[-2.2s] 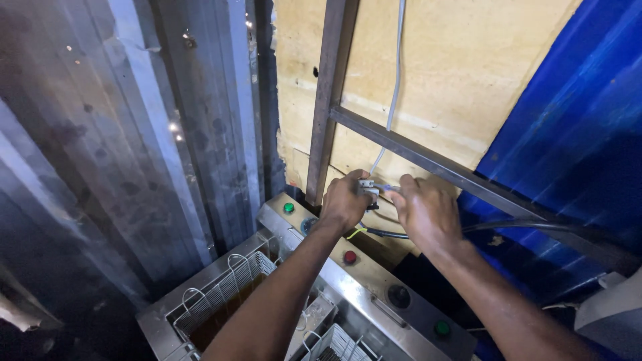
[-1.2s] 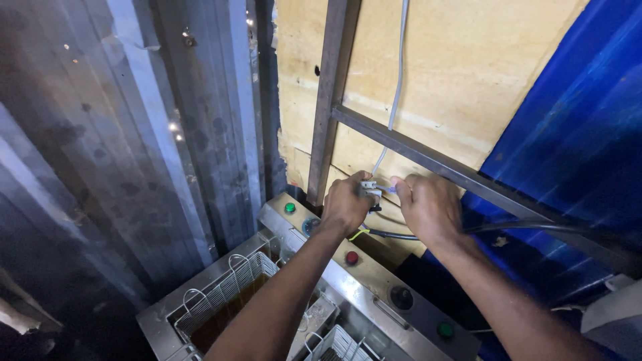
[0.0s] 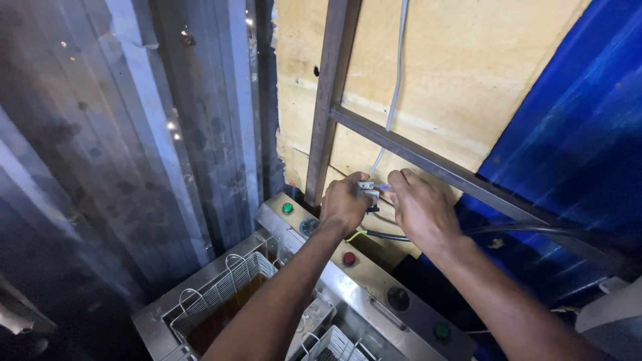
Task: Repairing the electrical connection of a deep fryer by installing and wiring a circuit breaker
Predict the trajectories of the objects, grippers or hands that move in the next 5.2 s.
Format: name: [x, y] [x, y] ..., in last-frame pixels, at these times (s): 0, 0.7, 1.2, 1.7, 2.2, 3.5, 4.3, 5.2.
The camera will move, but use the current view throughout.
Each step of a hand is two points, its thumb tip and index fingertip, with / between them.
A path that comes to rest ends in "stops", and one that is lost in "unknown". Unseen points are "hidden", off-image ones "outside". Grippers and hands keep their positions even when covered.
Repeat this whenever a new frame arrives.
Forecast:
clear-handled tester screwdriver: [383, 187] [385, 190] [389, 188] [381, 189] [375, 186] [385, 189] [377, 189] [369, 188]
right hand: [390, 194]/[393, 188] [389, 195]/[398, 196] [390, 190]/[392, 188] [387, 197]/[386, 185] [378, 189]/[388, 184] [383, 192]/[395, 185] [383, 197]/[389, 187] [379, 185]/[391, 185]

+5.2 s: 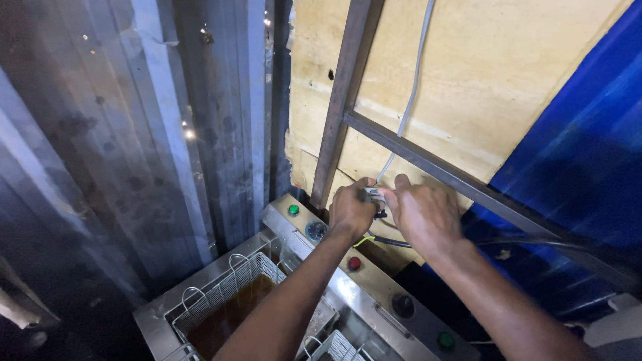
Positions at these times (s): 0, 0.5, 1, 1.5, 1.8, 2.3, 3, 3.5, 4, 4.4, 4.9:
clear-handled tester screwdriver: [378, 194] [382, 198] [391, 196] [393, 200] [395, 201] [388, 199] [391, 199] [387, 201] [406, 199] [403, 202] [392, 199]
left hand: [381, 205]/[378, 182] [384, 204]/[378, 182] [381, 205]/[376, 182] [381, 205]/[376, 183] [380, 204]/[374, 182] [380, 204]/[373, 184] [383, 209]/[373, 199] stops
right hand: [389, 191]/[400, 191] [389, 201]/[395, 198] [387, 200]/[399, 196] [395, 204]/[400, 194] [396, 210]/[405, 208] [391, 204]/[399, 211] [397, 207]/[402, 200] [396, 199]/[404, 208] [409, 202]/[412, 209] [404, 206]/[411, 211] [400, 206]/[407, 209]

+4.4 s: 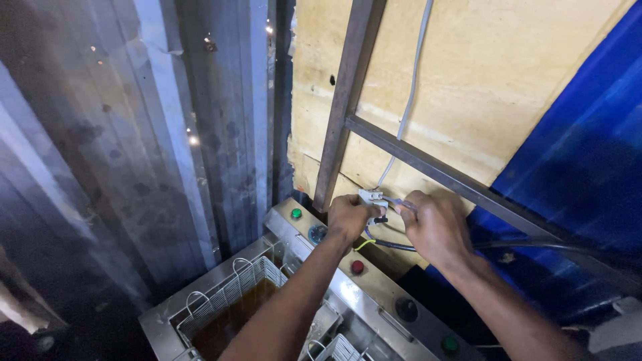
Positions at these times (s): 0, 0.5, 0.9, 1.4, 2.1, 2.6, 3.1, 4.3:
clear-handled tester screwdriver: [401, 203] [391, 200] [387, 197] [388, 195] [404, 203] [451, 214] hidden [464, 157]
left hand: [383, 212]/[375, 206] [381, 210]/[372, 203] [379, 210]/[372, 201] [382, 212]/[374, 205] [377, 215]/[368, 207] [403, 337]/[401, 323] outside [385, 232]/[383, 203]
right hand: [403, 206]/[410, 211] [399, 207]/[405, 209] [392, 196]/[403, 203] [397, 196]/[407, 197] [412, 195]/[414, 195] [475, 240]/[461, 212] unknown

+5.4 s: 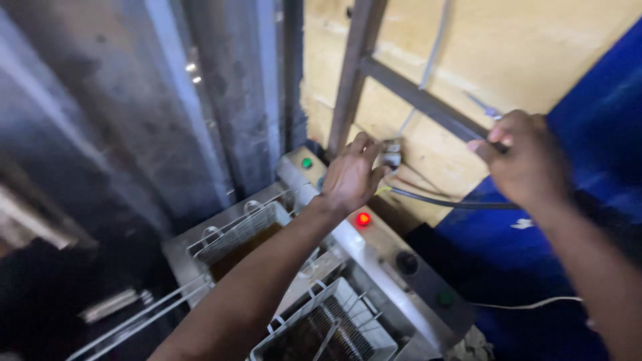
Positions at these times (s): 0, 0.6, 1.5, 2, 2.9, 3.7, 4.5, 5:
clear-handled tester screwdriver: [488, 109] [501, 104] [494, 111] [495, 110] [491, 112] [493, 112] [495, 109] [377, 210]
left hand: [384, 170]/[380, 153] [246, 318]/[239, 306] [333, 190]/[347, 183] [334, 185]/[339, 183] [331, 185]/[334, 181] [332, 185]/[333, 183] [371, 232]/[366, 208] outside/[289, 325]
right hand: [473, 146]/[497, 140] [488, 130]/[512, 130] [478, 148]/[505, 142] [481, 150]/[508, 143] [479, 152]/[504, 142] [481, 153]/[505, 144] [480, 146]/[506, 143] unknown

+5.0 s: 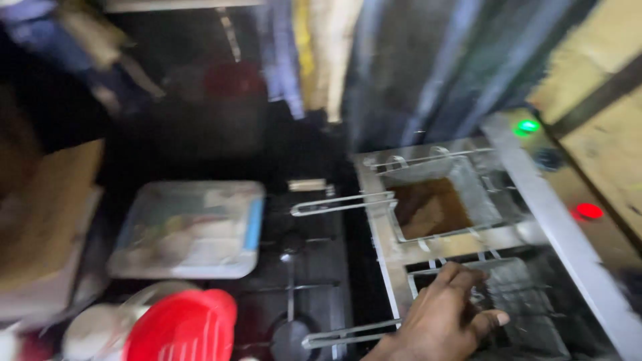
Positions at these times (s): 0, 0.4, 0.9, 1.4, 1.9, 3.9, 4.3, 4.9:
clear-handled tester screwdriver: outside [464, 247] [287, 281] [277, 253] hidden hidden hidden hidden
left hand: [506, 318]/[490, 277] [387, 304]/[393, 310] [290, 285]/[298, 290] [269, 275]/[265, 261] [259, 316]/[271, 294] unknown

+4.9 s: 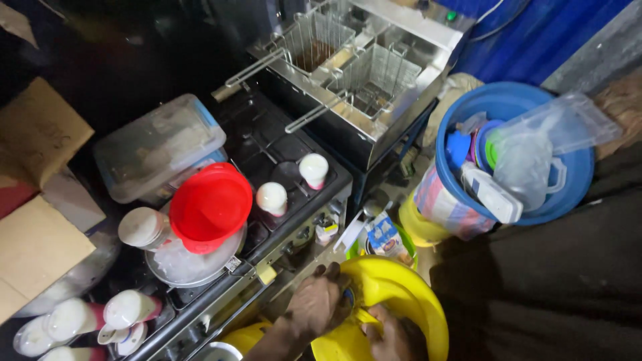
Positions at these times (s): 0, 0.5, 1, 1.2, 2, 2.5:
yellow plastic jerrycan: [381, 313] [409, 322] [424, 313] [425, 310] [433, 300] [441, 302]
blue jerrycan cap: [346, 298] [363, 303] [375, 309] [375, 306] [384, 311] [394, 287]
left hand: [350, 305]/[341, 294] [353, 312]/[373, 290] [377, 301]/[371, 292] [371, 309]/[385, 290] [387, 299]/[385, 289] [398, 280]/[387, 269]
right hand: [365, 325]/[368, 316] [389, 326]/[393, 316] [397, 327]/[402, 317] [401, 326]/[406, 315] [408, 320]/[414, 310] [419, 314]/[426, 304]

